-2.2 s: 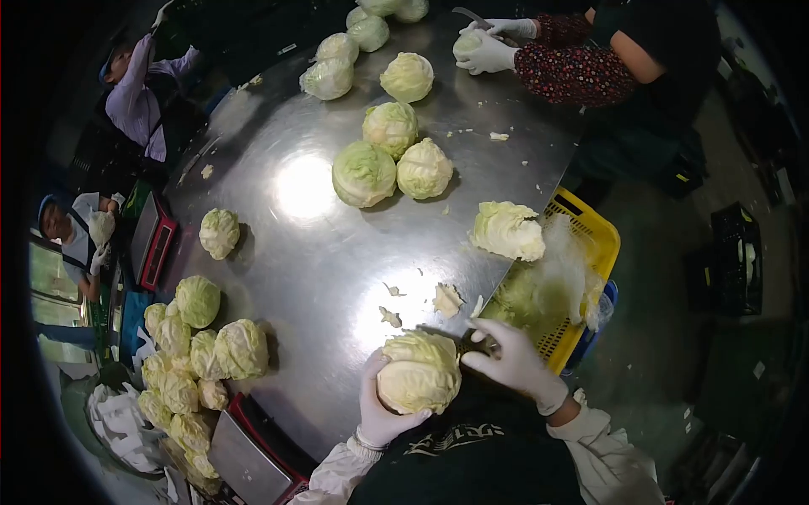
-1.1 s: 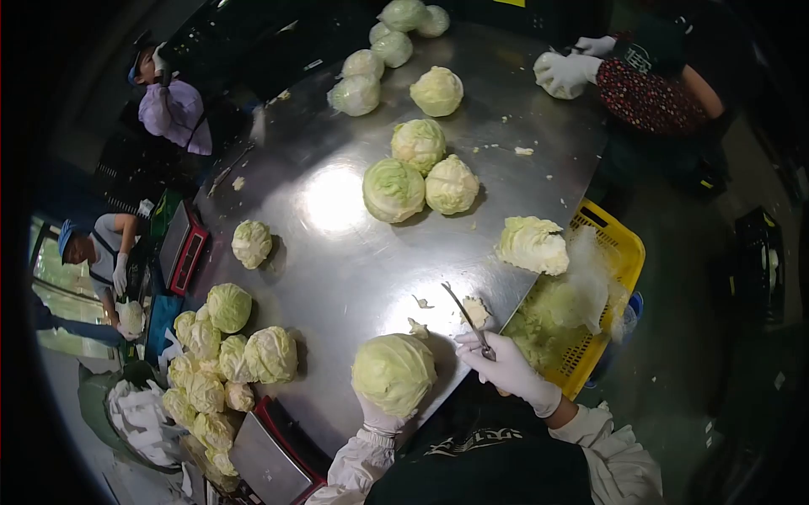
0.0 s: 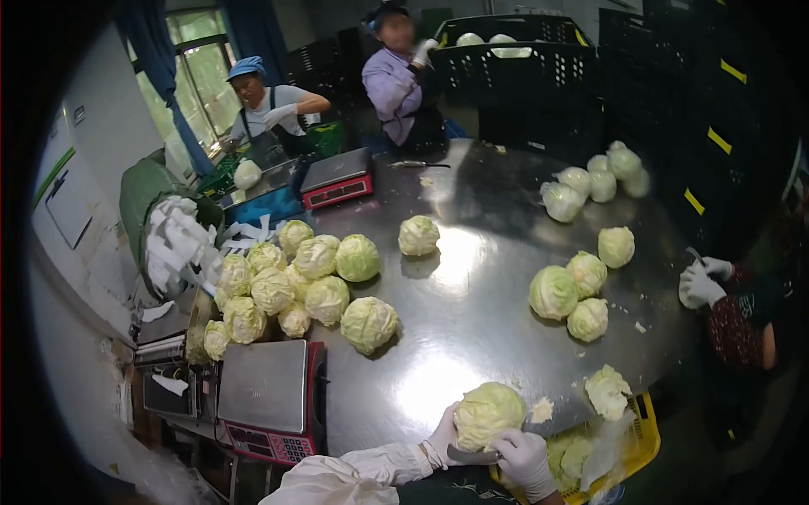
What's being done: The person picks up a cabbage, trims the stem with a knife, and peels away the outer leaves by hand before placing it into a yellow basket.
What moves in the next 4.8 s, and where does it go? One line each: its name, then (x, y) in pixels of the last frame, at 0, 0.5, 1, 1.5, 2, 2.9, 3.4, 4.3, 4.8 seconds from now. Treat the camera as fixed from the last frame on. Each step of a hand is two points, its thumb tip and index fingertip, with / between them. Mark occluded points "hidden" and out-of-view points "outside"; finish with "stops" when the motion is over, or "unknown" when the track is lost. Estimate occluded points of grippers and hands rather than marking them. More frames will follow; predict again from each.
pale cabbage: (489, 415) (377, 333) (383, 261) (384, 279) stops
green leafy cabbage: (554, 293) (554, 293) (554, 293) (554, 293) (555, 292) (475, 411) (488, 416) (470, 412) (475, 410)
knife: hidden hidden (522, 435) (526, 447) (514, 431) (517, 419) (512, 430) (509, 421) (570, 409)
left hand: (462, 400)/(496, 407) (340, 324)/(368, 313) (392, 264)/(372, 241) (392, 285)/(381, 245) (576, 301)/(560, 262) (485, 422)/(486, 380) (501, 411)/(495, 391) (471, 405)/(470, 385) (486, 410)/(481, 377)
right hand: (499, 454)/(493, 441) (512, 446)/(522, 430) (498, 464)/(500, 456) (509, 464)/(508, 460) (508, 455)/(512, 449) (505, 427)/(516, 417) (513, 454)/(518, 449) (500, 438)/(494, 440) (557, 409)/(566, 401)

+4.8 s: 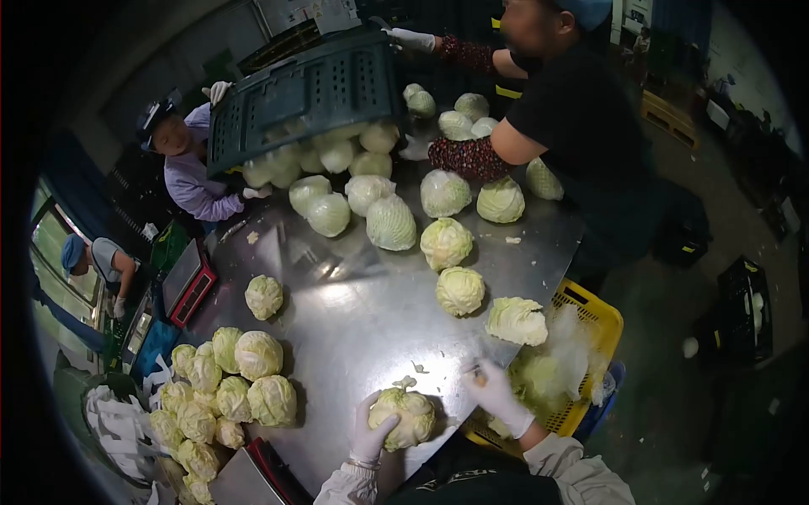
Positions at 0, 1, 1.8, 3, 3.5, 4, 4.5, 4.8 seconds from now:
green leafy cabbage: (402, 418) (344, 419) (418, 417) (436, 423) (436, 420) (416, 445) stops
knife: (478, 370) (530, 294) (474, 376) (445, 414) (447, 409) (470, 400) (403, 431) (432, 396)
small torn cabbage leaf: hidden hidden hidden hidden hidden (463, 418) (464, 379) (464, 379)
left hand: (401, 418)/(378, 391) (316, 418)/(332, 401) (406, 416)/(393, 395) (456, 435)/(416, 405) (457, 430)/(416, 405) (426, 467)/(393, 433) (446, 468)/(414, 434) (429, 470)/(407, 428)
right hand: (465, 378)/(468, 365) (515, 316)/(519, 309) (478, 404)/(478, 388) (463, 434)/(468, 403) (465, 421)/(467, 403) (483, 415)/(482, 406) (428, 467)/(423, 428) (450, 415)/(448, 409)

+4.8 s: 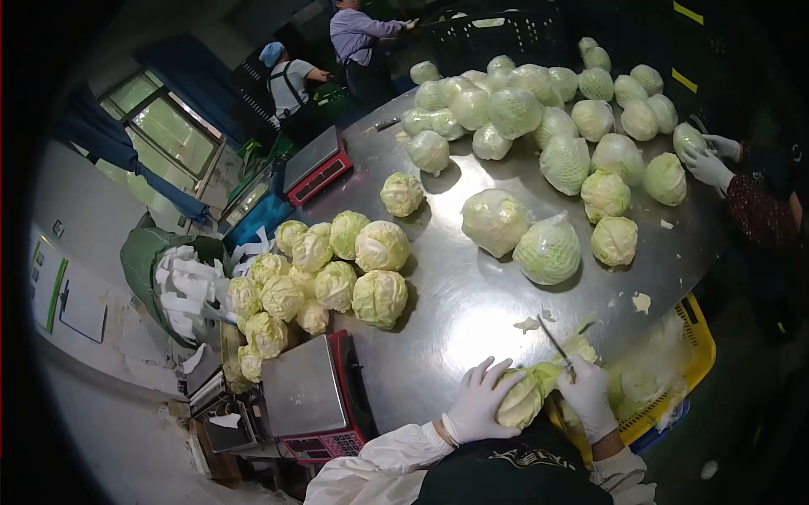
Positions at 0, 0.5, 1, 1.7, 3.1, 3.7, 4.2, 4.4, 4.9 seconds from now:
green leafy cabbage: (520, 396) (485, 373) (497, 368) (524, 384) (571, 361) (520, 370) (551, 379) (553, 382) (537, 386)
knife: (556, 347) (596, 374) (658, 373) (566, 361) (578, 355) (647, 344) (573, 409) (631, 370) (613, 331)
left hand: (518, 424)/(523, 372) (486, 387)/(466, 344) (482, 361)/(517, 363) (513, 379)/(547, 396) (580, 378)/(562, 338) (508, 389)/(504, 354) (556, 397)/(555, 360) (558, 400)/(561, 365) (524, 417)/(545, 372)
right hand: (563, 375)/(564, 367) (588, 377)/(590, 371) (638, 392)/(661, 373) (544, 409)/(553, 365) (586, 380)/(603, 350) (641, 367)/(643, 355) (589, 430)/(600, 389) (621, 396)/(641, 363) (606, 356)/(613, 347)

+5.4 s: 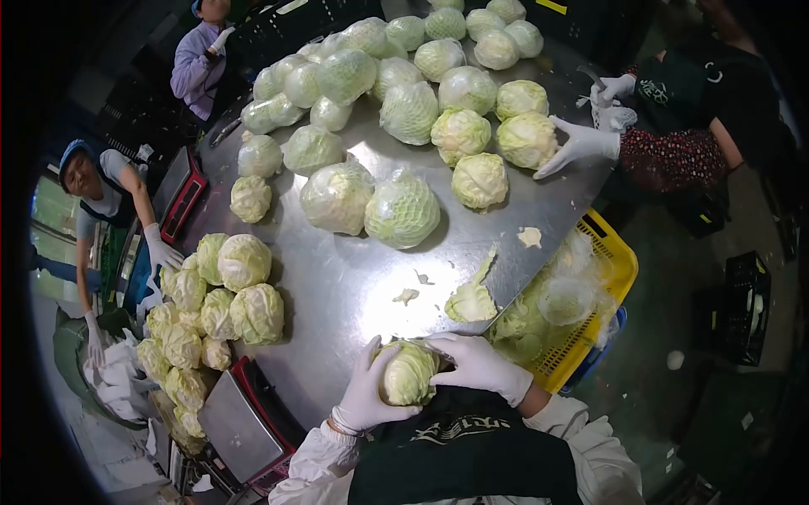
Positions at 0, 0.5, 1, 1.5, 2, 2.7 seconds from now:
green leafy cabbage: (408, 374) (384, 372) (404, 363) (392, 359) (441, 421) (376, 425)
knife: (436, 353) (507, 288) (439, 316) (544, 315) (479, 359) (453, 346)
left hand: (419, 409)/(403, 348) (385, 390)/(370, 343) (386, 369)/(395, 332) (356, 355)/(400, 337) (429, 425)/(421, 375) (362, 422)/(362, 374)
right hand: (436, 379)/(425, 339) (517, 316)/(516, 290) (435, 364)/(440, 351) (526, 345)/(533, 331) (477, 407)/(474, 377) (446, 389)/(445, 379)

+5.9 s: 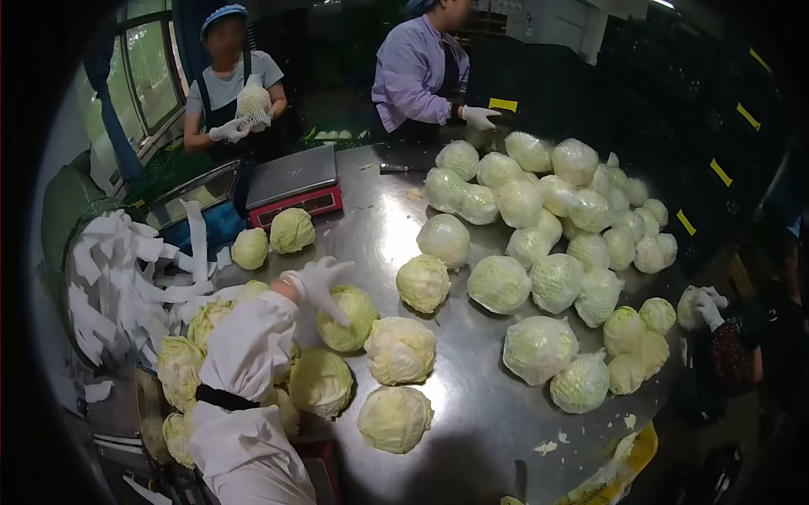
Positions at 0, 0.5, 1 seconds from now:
smooth green cabbage: (346, 318) (327, 292) (312, 269)

